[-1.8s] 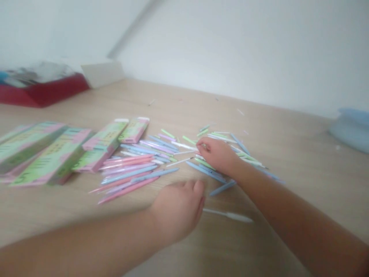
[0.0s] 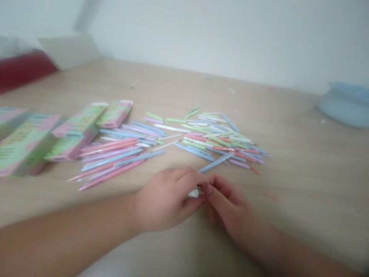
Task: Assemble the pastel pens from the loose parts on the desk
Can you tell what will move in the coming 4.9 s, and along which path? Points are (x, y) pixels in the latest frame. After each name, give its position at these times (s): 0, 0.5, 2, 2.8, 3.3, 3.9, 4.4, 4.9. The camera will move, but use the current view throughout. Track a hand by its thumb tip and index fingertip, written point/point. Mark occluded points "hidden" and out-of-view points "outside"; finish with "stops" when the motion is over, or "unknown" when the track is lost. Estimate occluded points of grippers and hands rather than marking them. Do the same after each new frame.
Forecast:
white pen barrel: (194, 193) (188, 182) (186, 178) (188, 181) (188, 181) (188, 181) (188, 179) (192, 187)
small white pen plunger: (201, 189) hidden (210, 180) (209, 184) (209, 187) (209, 186) (210, 186) (203, 187)
left hand: (201, 196)/(208, 183) (188, 181)/(206, 176) (197, 179)/(202, 180) (198, 183)/(203, 184) (199, 184)/(205, 184) (200, 183)/(204, 184) (200, 183)/(202, 184) (200, 198)/(208, 167)
right hand: (201, 180)/(198, 190) (218, 209)/(204, 181) (214, 187)/(215, 183) (211, 188)/(209, 182) unknown

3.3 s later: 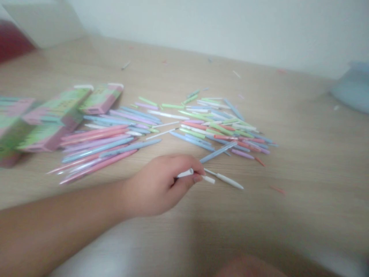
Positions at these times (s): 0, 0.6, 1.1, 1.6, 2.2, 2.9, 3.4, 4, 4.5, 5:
white pen tip section with refill: (224, 178) (224, 178) (224, 178) (224, 178) (211, 172) (211, 165) (213, 166) (215, 187) (206, 198) (212, 186)
white pen barrel: (185, 173) (184, 173) (184, 171) (189, 179) (178, 164) (175, 165) (179, 170) (185, 185) (194, 192) (192, 186)
left hand: (197, 176)/(204, 177) (198, 175)/(203, 177) (198, 175)/(201, 176) (198, 191)/(207, 158) (187, 176)/(196, 166) (180, 163)/(196, 156) (178, 147)/(200, 140) (189, 211)/(212, 150) (195, 199)/(218, 166) (192, 192)/(213, 164)

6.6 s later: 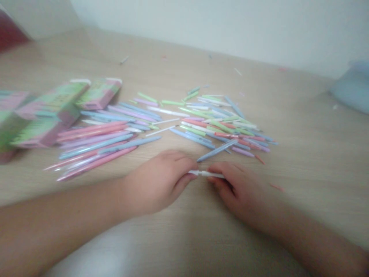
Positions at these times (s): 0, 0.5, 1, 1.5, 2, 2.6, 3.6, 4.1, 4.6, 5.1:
white pen tip section with refill: (212, 175) (212, 176) (210, 172) (207, 179) (220, 166) (211, 168) stops
white pen barrel: (193, 172) (192, 172) (194, 172) (194, 177) (186, 178) hidden hidden hidden hidden hidden
left hand: (196, 176)/(195, 179) (194, 175)/(193, 178) (195, 175)/(193, 177) (196, 179)/(186, 183) (191, 176)/(184, 177) (188, 176)/(185, 178) (189, 173)/(196, 161) (191, 172)/(197, 161) (195, 173)/(195, 163) (204, 187)/(201, 175)
right hand: (214, 177)/(205, 176) (213, 177)/(204, 178) (212, 177)/(204, 173) (220, 185)/(220, 192) (223, 168)/(232, 177) (212, 169)/(211, 160) (195, 114)/(196, 111) (204, 112)/(198, 111) (167, 107)/(168, 102) (173, 104)/(177, 99)

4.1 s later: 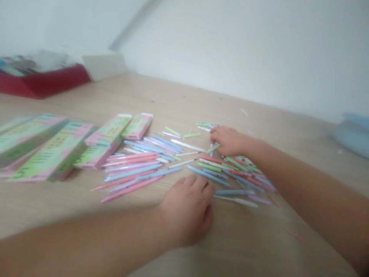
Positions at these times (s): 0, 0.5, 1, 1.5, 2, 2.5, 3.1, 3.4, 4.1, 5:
green pen barrel: hidden hidden hidden (198, 124) (195, 123) (200, 119) (188, 122) (184, 121) (184, 127) (223, 233)
left hand: (209, 206)/(214, 195) (214, 208)/(212, 197) (224, 225)/(220, 211) (223, 229)/(221, 211) (223, 226)/(219, 210) (225, 224)/(219, 209) (224, 222)/(218, 208) (224, 226)/(218, 210) (223, 224)/(221, 202) (208, 215)/(208, 186)
right hand: (218, 147)/(212, 144) (186, 139)/(187, 134) (191, 136)/(193, 131) (193, 131)/(196, 126) (191, 128)/(193, 124) (195, 125)/(198, 122) (186, 129)/(188, 124) (180, 130)/(182, 125) (181, 134)/(185, 133) (225, 237)/(219, 229)

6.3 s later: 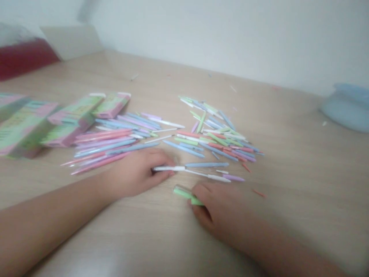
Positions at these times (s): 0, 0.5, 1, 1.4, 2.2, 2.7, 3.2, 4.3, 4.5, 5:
white pen barrel: (168, 168) (167, 147) (159, 148) stops
green pen barrel: (197, 202) (200, 204) (201, 201) (202, 200) (209, 198) (201, 202) (195, 211) (204, 215) (208, 208) (210, 205)
left hand: (172, 172)/(175, 171) (168, 162)/(178, 153) (175, 182)/(181, 182) (163, 174)/(182, 170) (168, 182)/(176, 181) (172, 194)/(180, 199) (175, 209)/(193, 207) (177, 204)/(185, 206) (179, 202)/(187, 204) (178, 204)/(184, 206)
right hand: (195, 204)/(199, 208) (199, 208)/(197, 210) (200, 204)/(195, 204) (204, 204)/(191, 192) (208, 198)/(190, 192) (202, 207)/(182, 198) (189, 211)/(189, 219) (194, 210)/(186, 208) (197, 206)/(189, 205) (194, 207)/(192, 207)

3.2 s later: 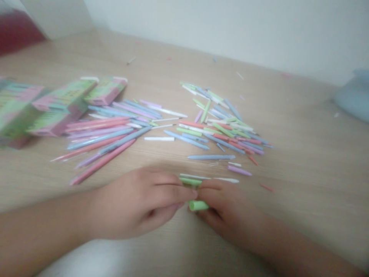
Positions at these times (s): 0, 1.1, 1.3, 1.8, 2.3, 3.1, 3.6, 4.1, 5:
green pen barrel: (198, 205) (210, 211) (213, 204) (216, 200) (214, 196) (217, 181) (213, 189) stops
small green pen plunger: hidden (187, 197) (190, 197) (192, 197) (192, 197) (204, 183) (191, 189) stops
left hand: (178, 204)/(198, 203) (180, 199)/(188, 201) (182, 197)/(190, 199) (181, 199)/(188, 201) (181, 198)/(190, 200) (178, 192)/(187, 187) (178, 182)/(186, 182) (178, 181)/(184, 180) (180, 186)/(185, 188)
right hand: (193, 206)/(192, 213) (198, 205)/(190, 203) (201, 201)/(194, 200) (199, 202)/(196, 202) (197, 199)/(197, 198) (198, 190)/(207, 182) (198, 193)/(199, 197) (198, 189)/(200, 196) (197, 194)/(196, 196)

